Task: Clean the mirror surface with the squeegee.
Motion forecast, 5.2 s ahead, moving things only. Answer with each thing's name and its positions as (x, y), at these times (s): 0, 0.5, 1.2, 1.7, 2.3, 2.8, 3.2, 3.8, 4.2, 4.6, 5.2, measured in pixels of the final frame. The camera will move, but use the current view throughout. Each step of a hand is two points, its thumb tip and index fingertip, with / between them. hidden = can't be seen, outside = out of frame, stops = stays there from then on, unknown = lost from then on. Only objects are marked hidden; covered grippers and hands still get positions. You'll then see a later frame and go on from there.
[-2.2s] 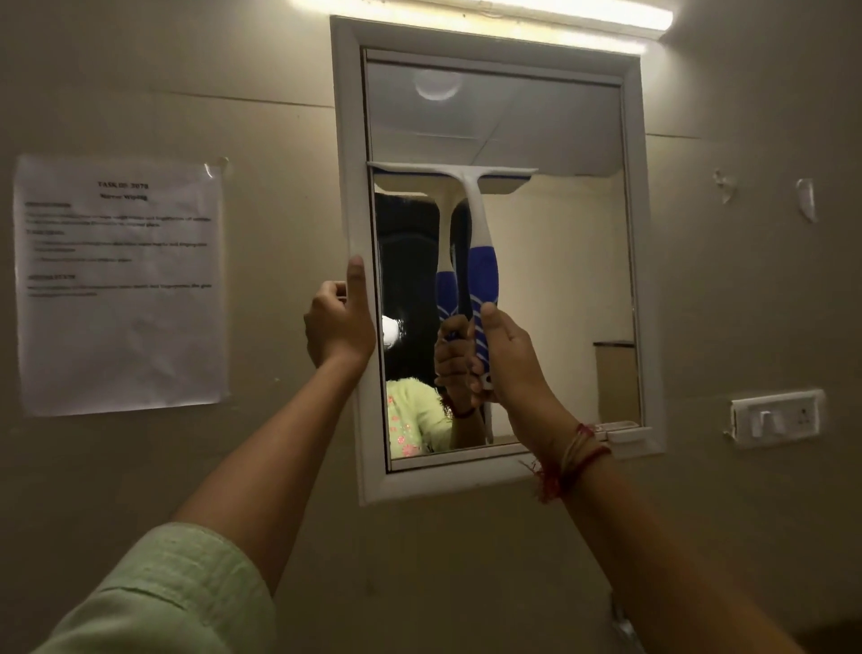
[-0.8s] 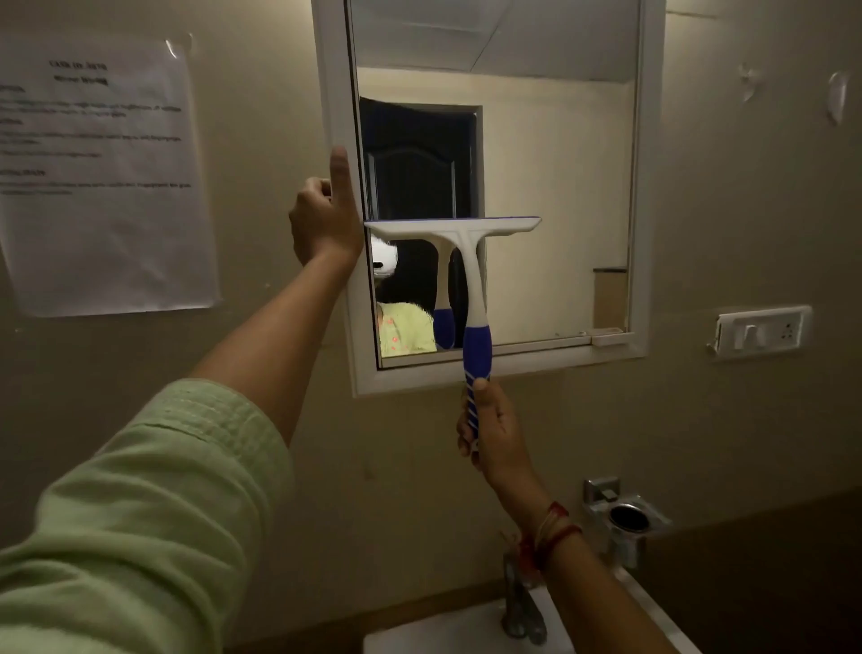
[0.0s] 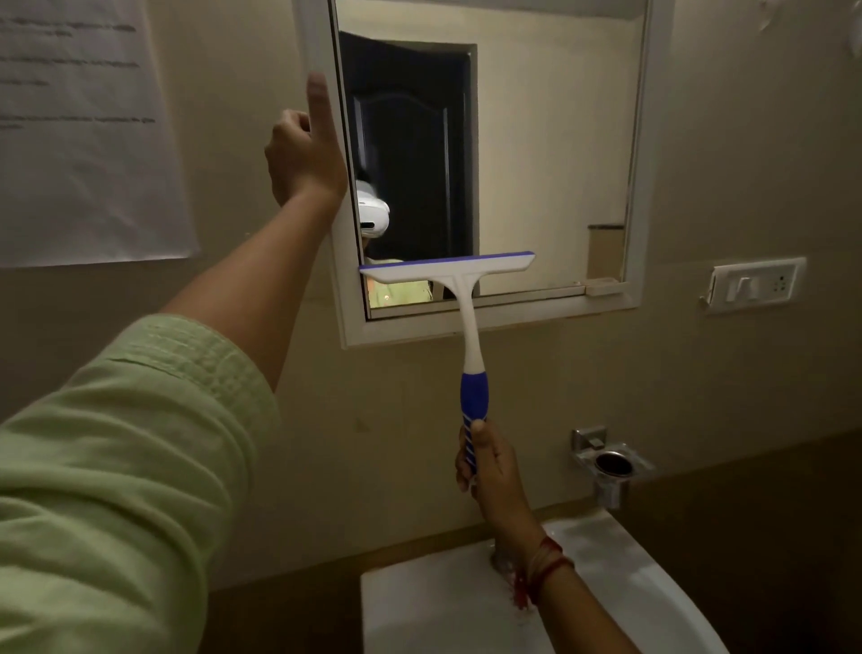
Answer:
blue and white squeegee: (473, 356) (474, 393) (592, 200) outside outside outside outside (578, 12) (575, 54) (570, 110) (563, 179)
right hand: (470, 419)/(460, 444) (474, 461)/(460, 481) (579, 297)/(545, 321) (625, 6)/(582, 66) outside/(557, 20) outside/(550, 17) (589, 1)/(559, 42) (585, 87)/(550, 129) (582, 120)/(550, 158) (574, 174)/(546, 209) (564, 240)/(538, 278)

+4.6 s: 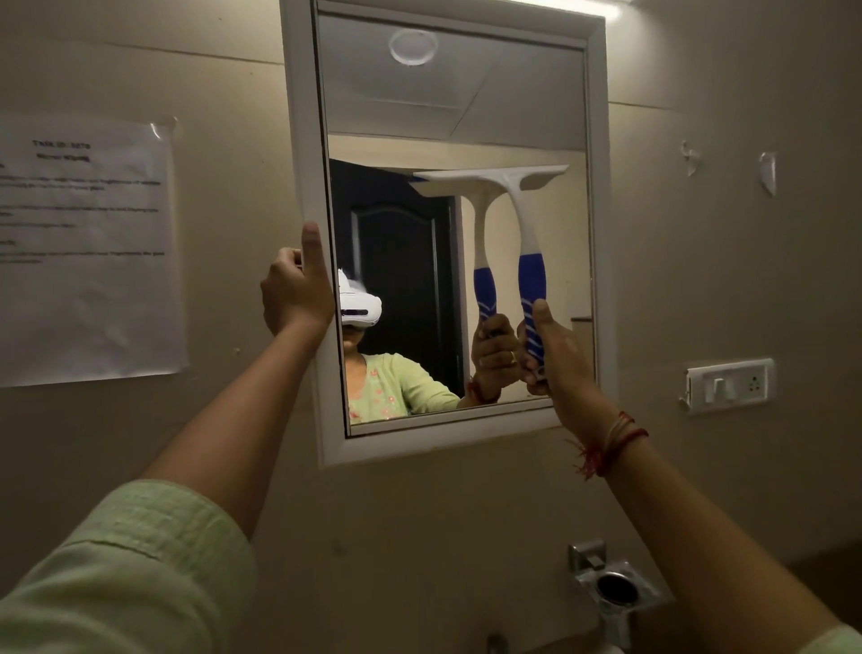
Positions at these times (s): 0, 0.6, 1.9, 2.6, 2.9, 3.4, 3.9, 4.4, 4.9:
blue and white squeegee: (529, 248) (529, 301) (533, 429) (537, 474) (541, 493) (564, 469) (585, 251) (560, 120) (558, 103)
right hand: (538, 298)/(515, 331) (536, 355)/(513, 390) (534, 492)/(512, 535) (536, 534)/(519, 583) (543, 552)/(529, 604) (570, 539)/(553, 566) (591, 320)/(563, 369) (576, 175)/(556, 229) (574, 153)/(555, 206)

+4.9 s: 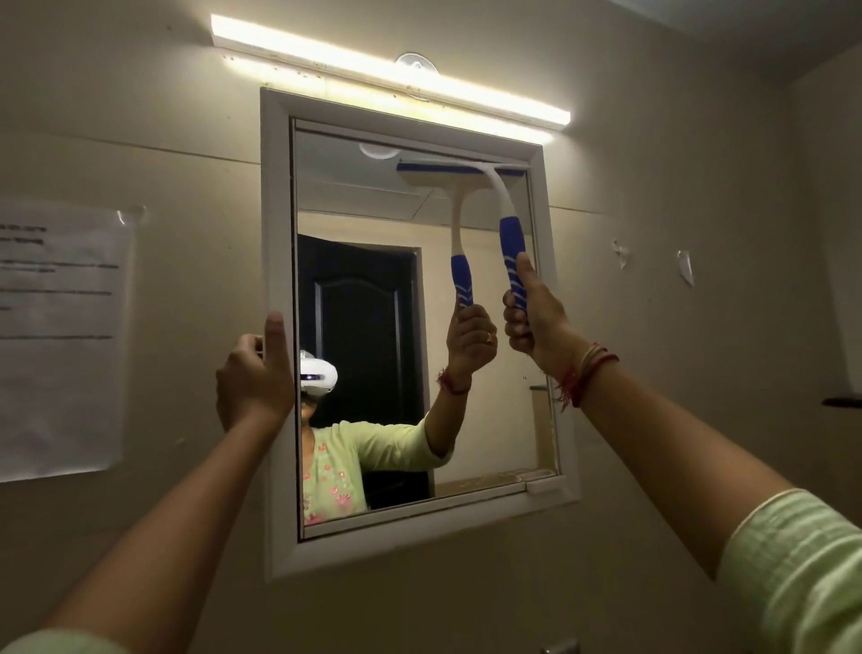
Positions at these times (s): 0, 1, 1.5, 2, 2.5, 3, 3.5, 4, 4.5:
blue and white squeegee: (508, 216) (511, 274) (521, 330) (526, 382) (527, 432) (530, 480) (534, 532) (531, 566) (534, 581)
right hand: (524, 256)/(510, 301) (523, 315)/(511, 361) (532, 375)/(516, 418) (536, 430)/(524, 480) (533, 489)/(518, 538) (539, 545)/(523, 588) (547, 606)/(531, 652) (542, 640)/outside (549, 653)/outside

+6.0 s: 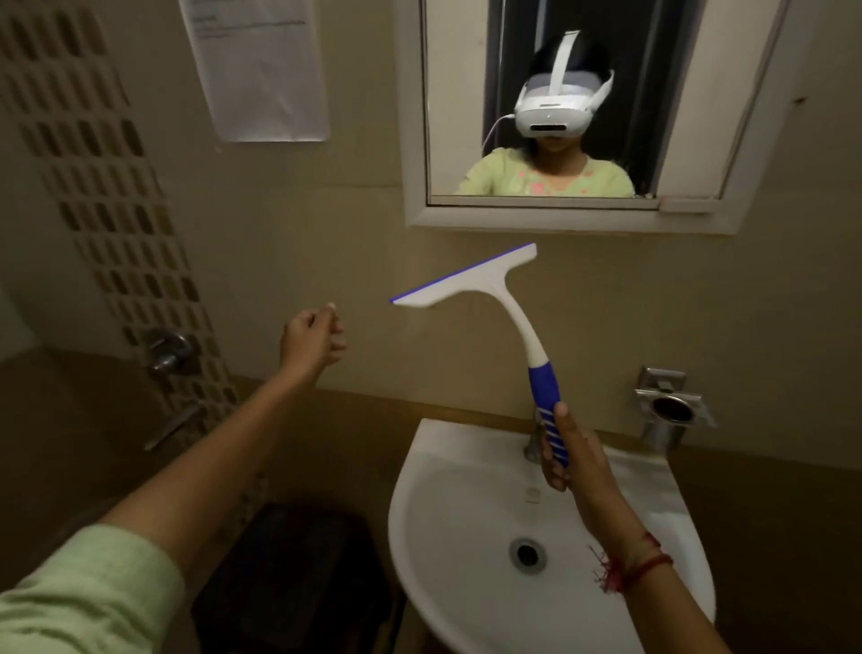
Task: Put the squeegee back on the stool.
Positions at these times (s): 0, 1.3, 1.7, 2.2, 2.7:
blue and white squeegee: (533, 353) (276, 527) (277, 523) (282, 563) (282, 563)
left hand: (329, 306)/(337, 320) (205, 529)/(207, 530) (229, 535)/(231, 531) (228, 606)/(229, 604) (232, 583)/(235, 580)
right hand: (551, 402)/(541, 449) (292, 539)/(283, 552) (284, 541)/(278, 546) (286, 595)/(285, 603) (282, 584)/(278, 588)

